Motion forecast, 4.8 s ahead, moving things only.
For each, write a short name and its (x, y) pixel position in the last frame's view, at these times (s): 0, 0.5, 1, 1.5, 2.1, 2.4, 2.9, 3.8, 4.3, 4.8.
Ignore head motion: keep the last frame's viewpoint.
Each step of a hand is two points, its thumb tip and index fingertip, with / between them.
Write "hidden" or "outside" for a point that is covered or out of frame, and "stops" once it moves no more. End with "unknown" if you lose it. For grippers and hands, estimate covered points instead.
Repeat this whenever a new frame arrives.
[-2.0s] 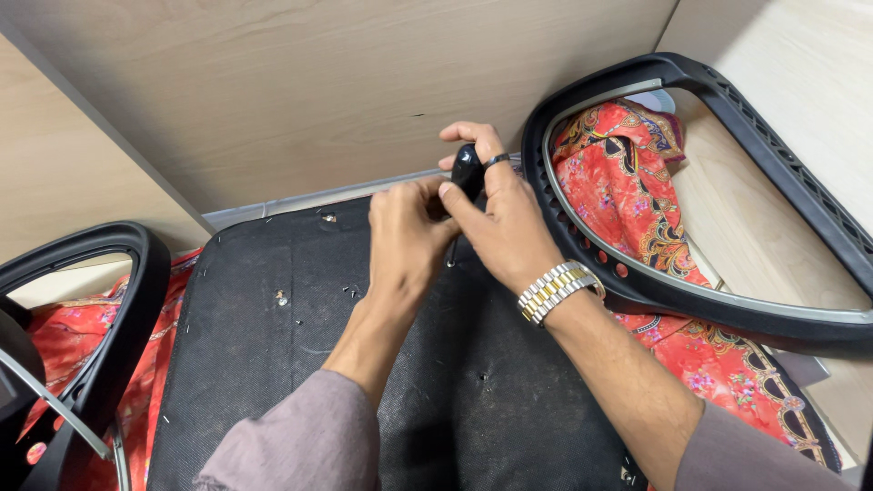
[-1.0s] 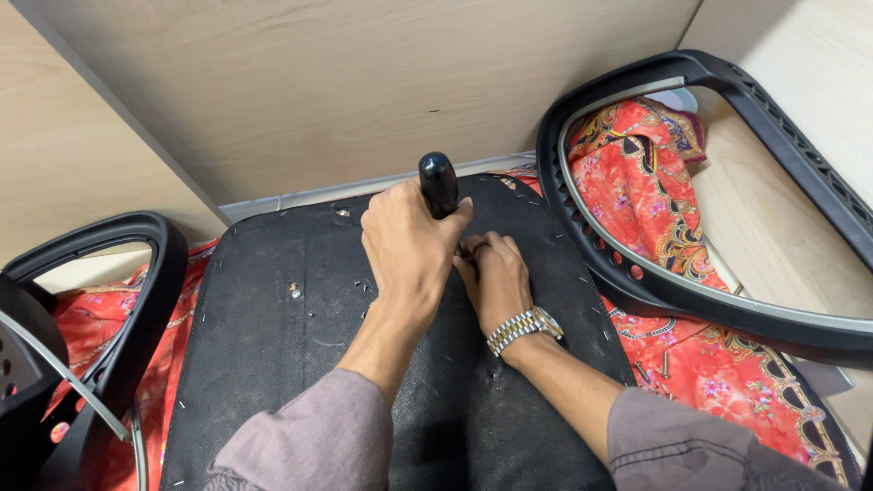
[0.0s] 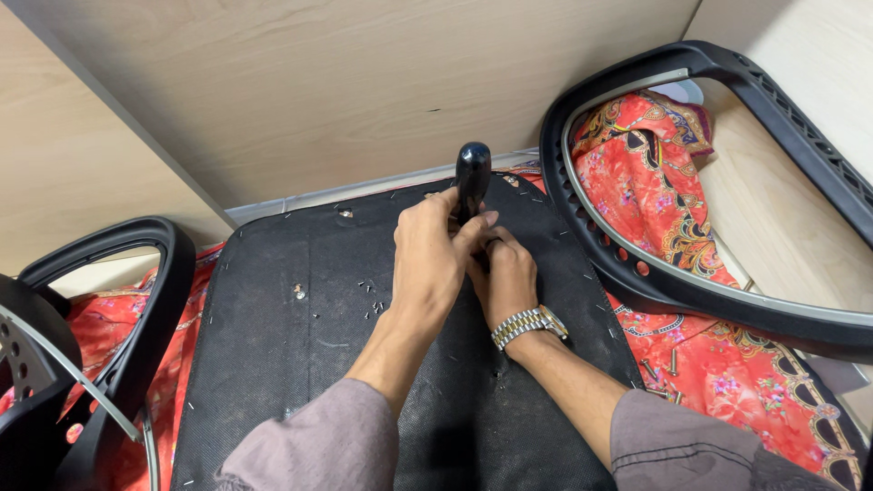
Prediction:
black-handled screwdriver: (471, 188) (468, 198) (487, 233) (483, 203) (442, 211) (473, 179) (482, 177) (496, 189) (484, 183) (467, 188)
left hand: (492, 214)/(476, 210) (482, 221)/(477, 211) (515, 239)/(455, 255) (501, 226)/(493, 215) (487, 208)/(457, 216) (482, 210)/(471, 198) (493, 206)/(471, 188) (509, 215)/(474, 217) (493, 210)/(484, 201) (496, 203)/(460, 212)
right hand: (467, 255)/(476, 245) (470, 253)/(476, 244) (470, 253)/(478, 263) (466, 252)/(479, 231) (466, 261)/(474, 252) (466, 258)/(474, 247) (470, 253)/(480, 247) (468, 252)/(478, 246) (488, 237)/(471, 241) (466, 259)/(478, 255)

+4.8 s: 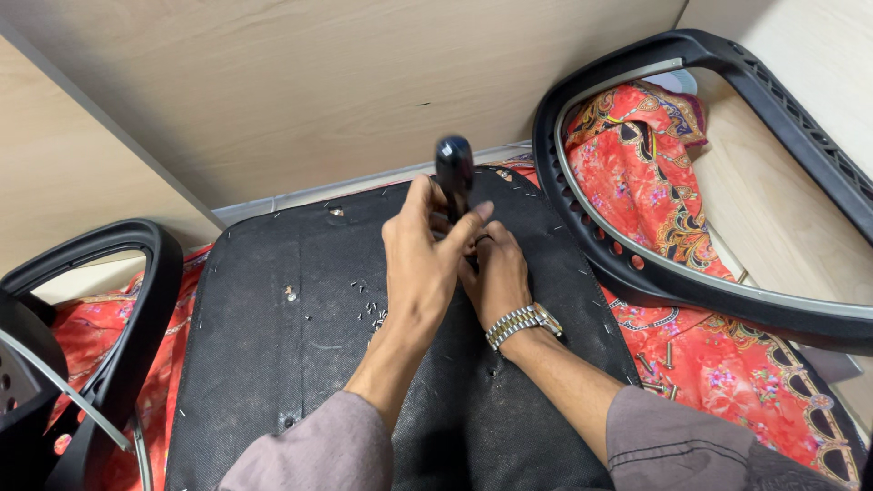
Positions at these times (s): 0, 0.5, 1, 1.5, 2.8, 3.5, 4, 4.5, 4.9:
black-handled screwdriver: (457, 185) (432, 205) (437, 245) (430, 259) (430, 260) (430, 258) (441, 272) (460, 290) (516, 308)
metal screw: hidden hidden hidden hidden hidden hidden (457, 291) (480, 313) (542, 339)
left hand: (487, 201)/(451, 210) (443, 219)/(420, 245) (440, 264)/(423, 281) (434, 276)/(418, 294) (437, 280)/(420, 297) (434, 279)/(419, 295) (447, 304)/(426, 281) (460, 327)/(442, 296) (511, 350)/(498, 315)
right hand: (459, 257)/(471, 252) (456, 255)/(467, 250) (455, 259)/(468, 248) (454, 259)/(465, 251) (454, 254)/(456, 245) (452, 249)/(455, 239) (463, 282)/(463, 271) (468, 318)/(468, 308) (521, 336)/(522, 325)

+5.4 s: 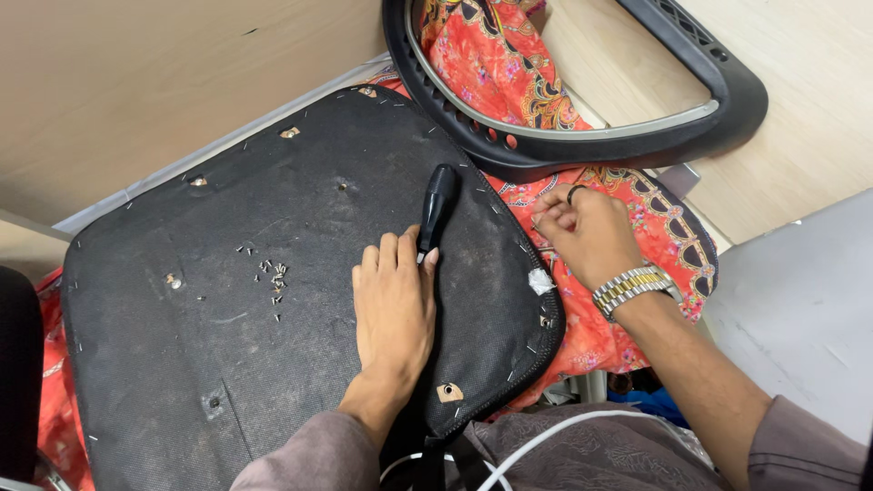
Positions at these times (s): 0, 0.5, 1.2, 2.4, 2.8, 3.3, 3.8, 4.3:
black-handled screwdriver: (434, 218) (449, 232) (366, 315) (405, 258) (285, 217) (168, 257) (161, 260) (124, 255)
left hand: (435, 253)/(417, 228) (436, 287)/(424, 248) (259, 390)/(220, 369) (143, 421)/(73, 475) (175, 334)/(122, 319) (190, 322)/(139, 302) (183, 322)/(140, 304) (151, 310)/(138, 302)
right hand: (541, 219)/(542, 213) (427, 234)/(440, 267) (342, 322)/(356, 336) (378, 259)/(404, 275) (253, 226)/(283, 244) (137, 287)/(142, 270) (129, 290)/(140, 277) (106, 288)/(130, 271)

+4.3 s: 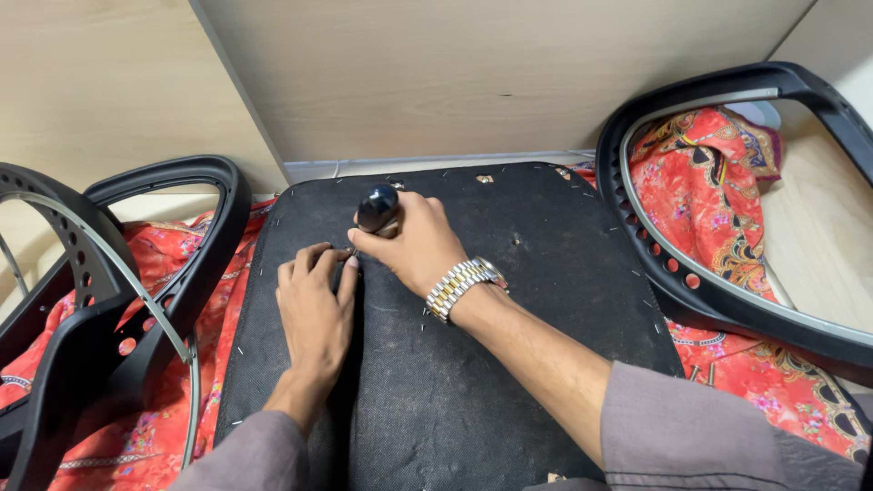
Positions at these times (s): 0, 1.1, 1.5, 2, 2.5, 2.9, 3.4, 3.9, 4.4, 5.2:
black-handled screwdriver: (374, 215) (342, 173) (342, 178) (328, 188) (322, 189) (326, 181) (327, 181) (330, 189) (346, 187) (317, 172)
right hand: (354, 235)/(368, 229) (310, 155)/(332, 145) (319, 143)/(326, 125) (285, 166)/(316, 157) (294, 172)/(283, 133) (283, 166)/(293, 138) (298, 156)/(287, 127) (296, 154)/(296, 124) (324, 139)/(324, 124) (298, 163)/(287, 137)

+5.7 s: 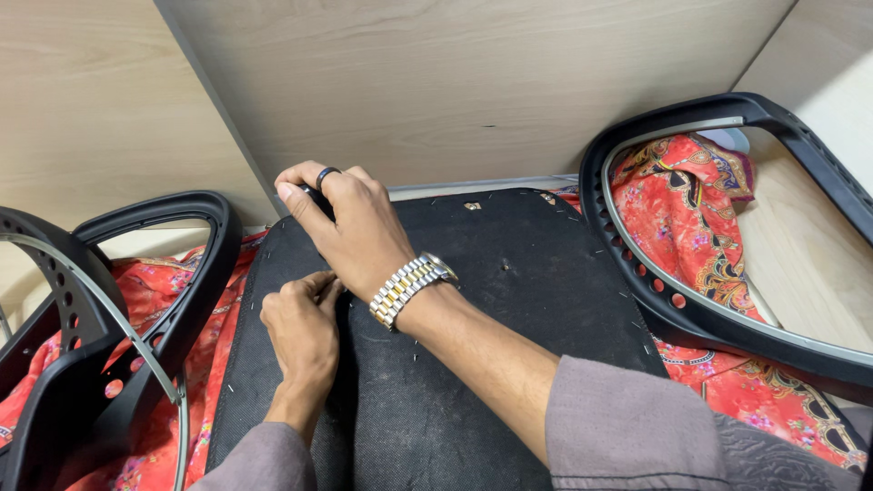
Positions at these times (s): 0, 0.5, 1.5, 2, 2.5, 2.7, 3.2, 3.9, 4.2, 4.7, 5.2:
black-handled screwdriver: (319, 207) (314, 201) (313, 196) (301, 196) (320, 192) (328, 191) (325, 242) (328, 245) (324, 232) (317, 225) (316, 220)
left hand: (338, 280)/(328, 269) (341, 278)/(332, 270) (337, 276)/(332, 261) (337, 270)/(332, 257) (336, 261)/(329, 253) (337, 263)/(328, 255) (339, 258)/(318, 230) (338, 245)/(323, 235) (333, 243)/(322, 228) (333, 244)/(313, 239) (337, 252)/(320, 237)
right hand: (279, 186)/(281, 184) (294, 185)/(296, 175) (276, 177)/(267, 162) (300, 176)/(288, 158) (293, 173)/(291, 161) (308, 164)/(303, 165) (311, 170)/(302, 183) (298, 176)/(295, 200) (299, 176)/(302, 179) (282, 194)/(298, 172) (309, 184)/(292, 183)

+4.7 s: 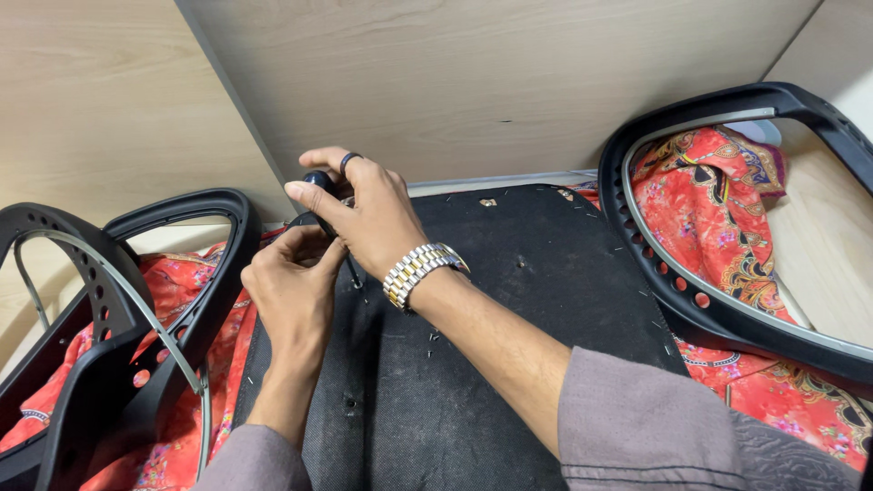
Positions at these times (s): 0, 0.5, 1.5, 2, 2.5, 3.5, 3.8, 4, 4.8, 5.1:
black-handled screwdriver: (327, 218) (327, 214) (331, 198) (324, 193) (326, 195) (320, 191) (317, 195) (324, 197) (327, 194) (333, 198)
left hand: (344, 237)/(325, 232) (348, 245)/(331, 231) (354, 274)/(351, 264) (351, 274)/(344, 263) (353, 275)/(343, 267) (352, 273)/(342, 265) (354, 275)/(344, 268) (353, 275)/(343, 266) (352, 272)/(349, 274) (355, 272)/(349, 274)
right hand: (293, 187)/(308, 166) (319, 177)/(303, 176) (300, 189)/(309, 161) (293, 189)/(308, 156) (290, 199)/(294, 161) (299, 189)/(292, 159) (297, 191)/(287, 155) (289, 194)/(300, 161) (296, 190)/(300, 159) (297, 186)/(305, 159)

